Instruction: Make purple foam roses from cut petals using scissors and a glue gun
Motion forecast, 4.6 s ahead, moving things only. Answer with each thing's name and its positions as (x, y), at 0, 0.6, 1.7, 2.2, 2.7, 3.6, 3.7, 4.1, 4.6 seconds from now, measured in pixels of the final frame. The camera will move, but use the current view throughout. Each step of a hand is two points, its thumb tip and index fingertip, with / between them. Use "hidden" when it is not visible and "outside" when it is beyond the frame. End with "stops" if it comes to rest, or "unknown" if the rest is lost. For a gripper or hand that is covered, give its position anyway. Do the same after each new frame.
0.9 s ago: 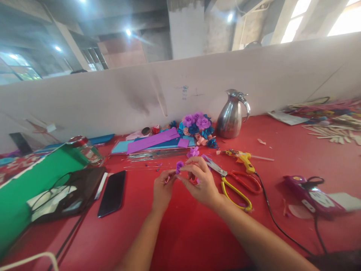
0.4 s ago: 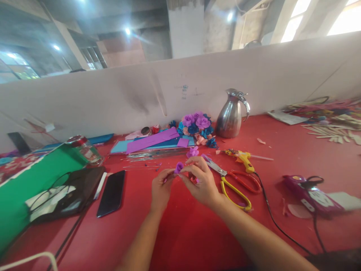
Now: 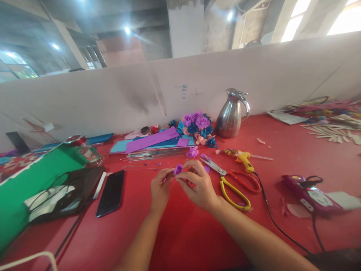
left hand: (175, 175)/(176, 171) (173, 175)/(176, 171) (175, 173)/(178, 169) (177, 175)/(179, 171) (176, 174)/(178, 171) (179, 173)/(179, 179) (179, 173)/(179, 178) (179, 173)/(182, 175) (183, 177)/(183, 175)
right hand: (180, 178)/(176, 179) (185, 174)/(179, 176) (185, 179)/(178, 176) (181, 178)/(178, 174) (181, 184)/(174, 183) (187, 172)/(181, 174) (188, 173)/(181, 174) (192, 165)/(189, 168) (192, 166)/(190, 165)

